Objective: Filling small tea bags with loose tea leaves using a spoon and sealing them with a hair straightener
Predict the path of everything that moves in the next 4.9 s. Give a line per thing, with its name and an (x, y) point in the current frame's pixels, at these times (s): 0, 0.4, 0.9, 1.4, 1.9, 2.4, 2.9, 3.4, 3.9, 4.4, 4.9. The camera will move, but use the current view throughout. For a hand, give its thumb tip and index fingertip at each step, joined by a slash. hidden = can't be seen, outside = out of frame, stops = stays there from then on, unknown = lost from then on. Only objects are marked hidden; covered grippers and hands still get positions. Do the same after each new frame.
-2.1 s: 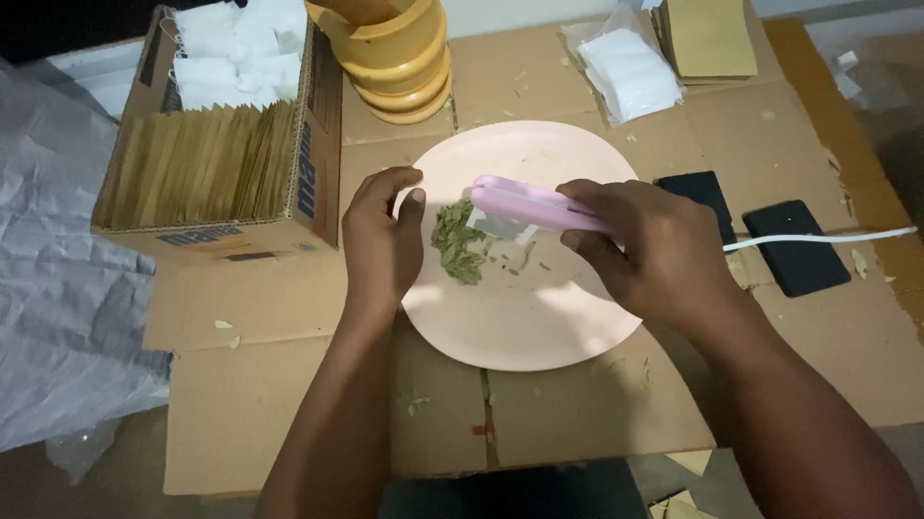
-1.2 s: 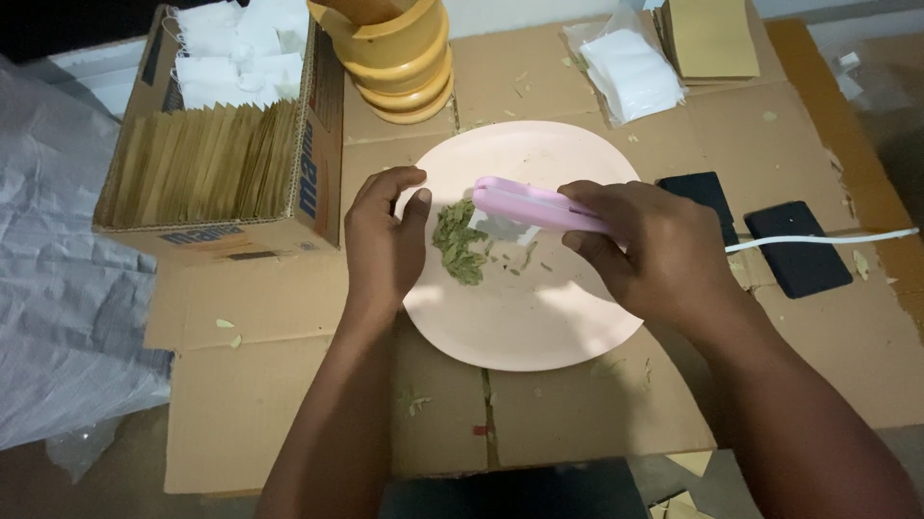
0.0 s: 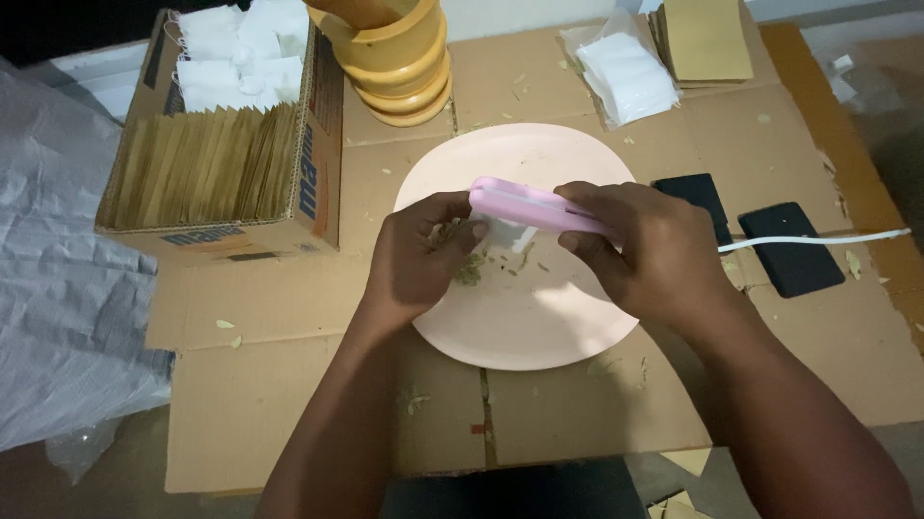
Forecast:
pink hair straightener: (567, 215) (568, 214) (567, 216) (568, 214) (569, 214) (580, 203) (771, 134) (769, 148) (778, 158) stops
left hand: (479, 226)/(486, 204) (475, 219)/(482, 212) (477, 216)/(482, 216) (479, 219)/(483, 217) (476, 217)/(483, 215) (467, 218)/(474, 215) (472, 216)/(474, 215) (473, 216)/(468, 232) (473, 219)/(478, 217) (490, 224)/(491, 217) (457, 211)/(457, 201)
right hand: (569, 223)/(564, 187) (566, 226)/(564, 189) (569, 227)/(564, 190) (572, 226)/(566, 189) (572, 225)/(563, 188) (582, 225)/(577, 173) (768, 165)/(783, 130) (744, 171)/(782, 148) (564, 223)/(547, 193) stops

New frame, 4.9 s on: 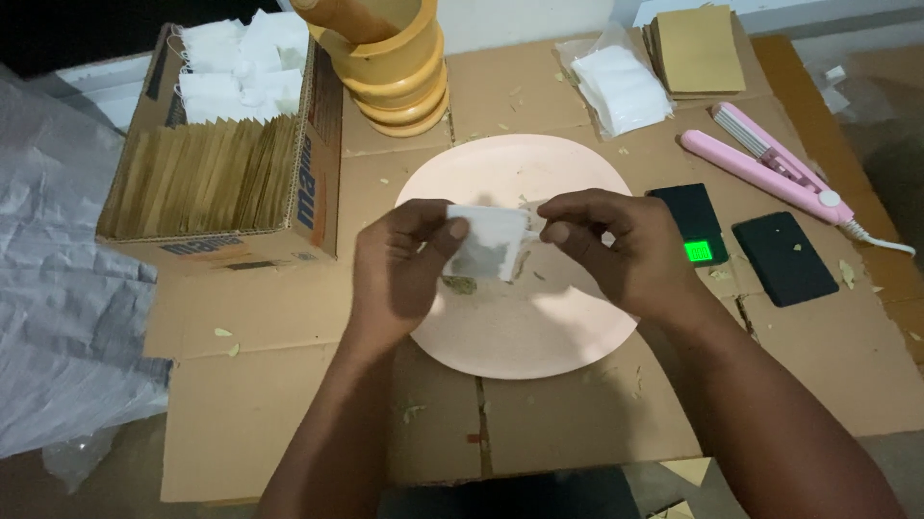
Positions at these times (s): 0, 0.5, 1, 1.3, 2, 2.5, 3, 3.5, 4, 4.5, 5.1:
filled white tea bag: (485, 242) (423, 347) (430, 352) stops
brown paper envelope: (697, 50) (697, 50) (697, 50) (697, 50) (697, 50) (697, 50) (697, 50) (688, 37) (687, 39) (622, 51) (449, 231)
left hand: (455, 222)/(455, 211) (403, 318)/(403, 318) (409, 335)/(405, 316) (398, 321)/(397, 305) (404, 201)/(406, 190) (406, 208)/(412, 200) (406, 212)/(412, 205) (404, 213)/(411, 207) (406, 211)/(411, 207) (408, 212)/(409, 191) (461, 239)/(434, 203)
right hand: (558, 226)/(542, 209) (572, 209)/(559, 201) (577, 206)/(565, 201) (578, 201)/(570, 195) (588, 197)/(581, 192) (697, 125)/(718, 65) (691, 104)/(693, 89) (697, 138)/(727, 98) (699, 131)/(727, 95) (674, 76)/(688, 66) (501, 234)/(508, 213)

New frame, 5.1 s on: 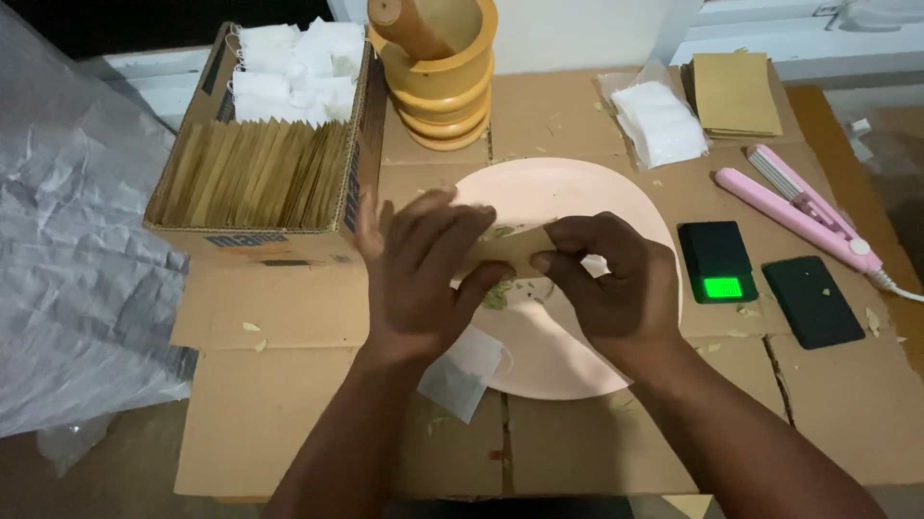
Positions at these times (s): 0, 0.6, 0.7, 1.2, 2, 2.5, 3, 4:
brown paper envelope: (513, 251) (515, 259) (515, 261) (514, 269) (506, 264) (497, 260) stops
left hand: (508, 258)/(486, 220) (523, 275)/(512, 230) (517, 274)/(511, 235) (519, 277)/(516, 247) (502, 257)/(506, 236) (496, 257)/(499, 226) (494, 255)/(497, 221) (492, 251)/(493, 219)
right hand: (544, 256)/(553, 236) (535, 255)/(548, 237) (534, 258)/(547, 246) (533, 264)/(551, 259) (531, 263)/(529, 259) (528, 265)/(517, 258) (528, 272)/(509, 266) (525, 275)/(508, 262)

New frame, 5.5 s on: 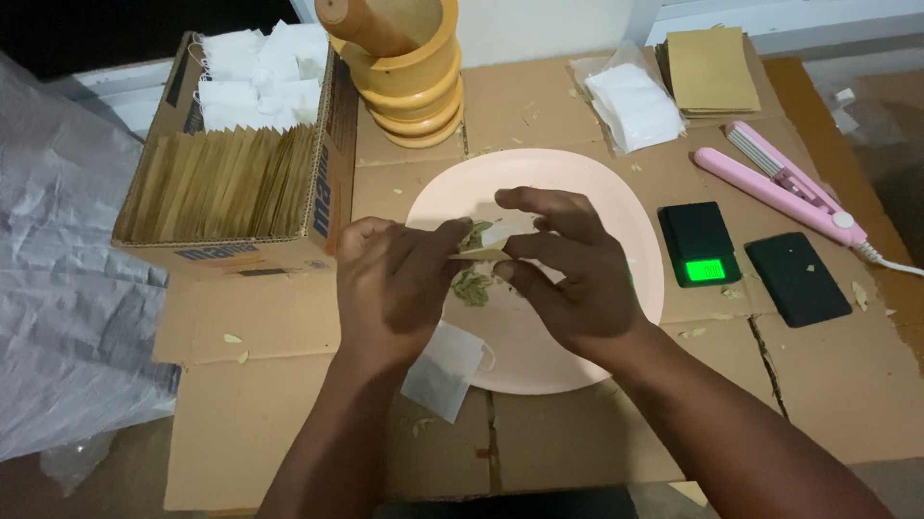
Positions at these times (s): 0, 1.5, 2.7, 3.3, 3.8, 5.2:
brown paper envelope: (481, 255) (487, 254) (484, 303) (479, 301) (455, 285) (452, 284)
left hand: (467, 251)/(466, 227) (421, 245)/(438, 235) (472, 335)/(506, 248) (484, 327)/(495, 243) (458, 302)/(476, 238) (477, 352)/(474, 232)
right hand: (501, 256)/(504, 256) (502, 264)/(492, 247) (512, 259)/(471, 229) (527, 267)/(529, 293) (501, 255)/(489, 281) (484, 275)/(487, 283)

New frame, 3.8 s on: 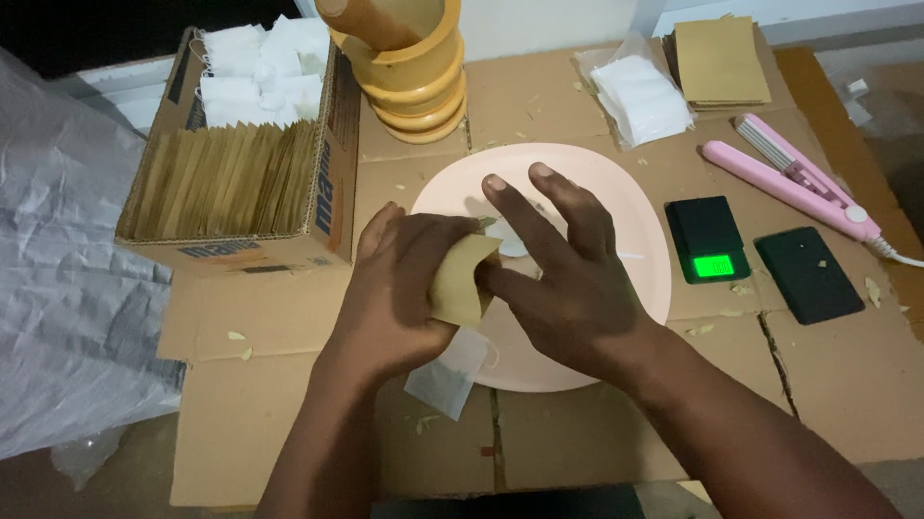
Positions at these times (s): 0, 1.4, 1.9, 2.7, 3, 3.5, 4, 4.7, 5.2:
filled white tea bag: (448, 375) (448, 375) (448, 375) (448, 375) (448, 375) (448, 375) (448, 375) (502, 271) (522, 250)
brown paper envelope: (459, 281) (456, 280) (464, 286) (457, 294) (461, 295) (452, 293) (426, 274) (419, 261) (439, 257)
left hand: (463, 298)/(481, 233) (482, 349)/(479, 227) (493, 348)/(487, 241) (493, 364)/(490, 245) (494, 364)/(491, 246) (489, 356)/(483, 249) (463, 332)/(446, 226) (461, 318)/(428, 211) (480, 313)/(438, 209)
right hand: (506, 251)/(494, 277) (488, 271)/(492, 279) (484, 274)/(505, 281) (483, 284)/(497, 313) (493, 279)/(498, 311) (489, 312)/(482, 300) (451, 342)/(462, 313) (547, 245)/(539, 245) (560, 220)/(555, 219)

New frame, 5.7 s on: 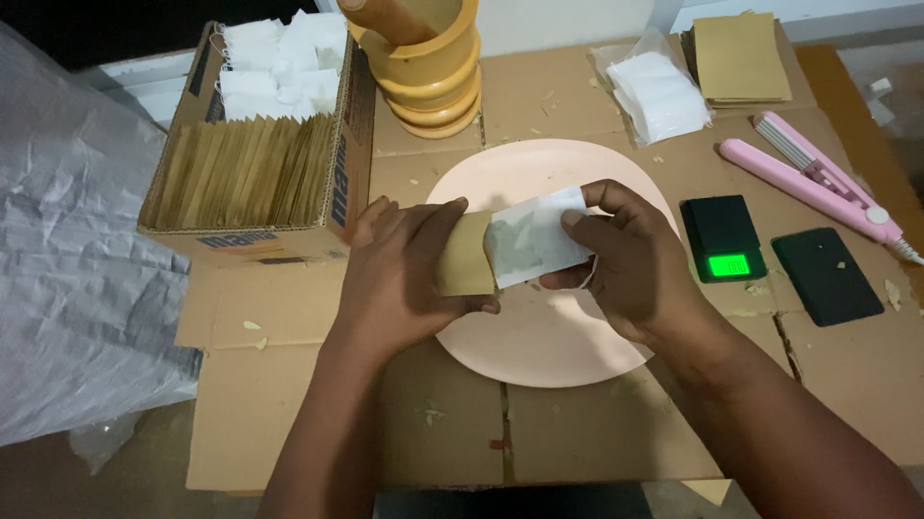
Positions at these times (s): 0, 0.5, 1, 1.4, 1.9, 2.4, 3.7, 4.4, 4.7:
filled white tea bag: (539, 236) (538, 235) (542, 237) (545, 234) (539, 234) (527, 241) (529, 245) (514, 285) (518, 302)
brown paper envelope: (462, 255) (464, 255) (466, 256) (473, 254) (474, 250) (478, 250) (490, 251) (475, 278) (479, 290)
left hand: (497, 316)/(462, 206) (500, 316)/(463, 200) (501, 319)/(463, 203) (508, 314)/(470, 202) (509, 310)/(465, 197) (517, 309)/(471, 199) (521, 312)/(481, 198) (511, 322)/(499, 224) (510, 339)/(507, 250)
right hand: (569, 216)/(563, 216) (565, 216)/(568, 217) (538, 237)/(546, 215) (538, 233)/(547, 223) (545, 233)/(545, 228) (541, 238)/(550, 243) (536, 246)/(550, 246) (544, 276)/(512, 263) (516, 292)/(505, 277)

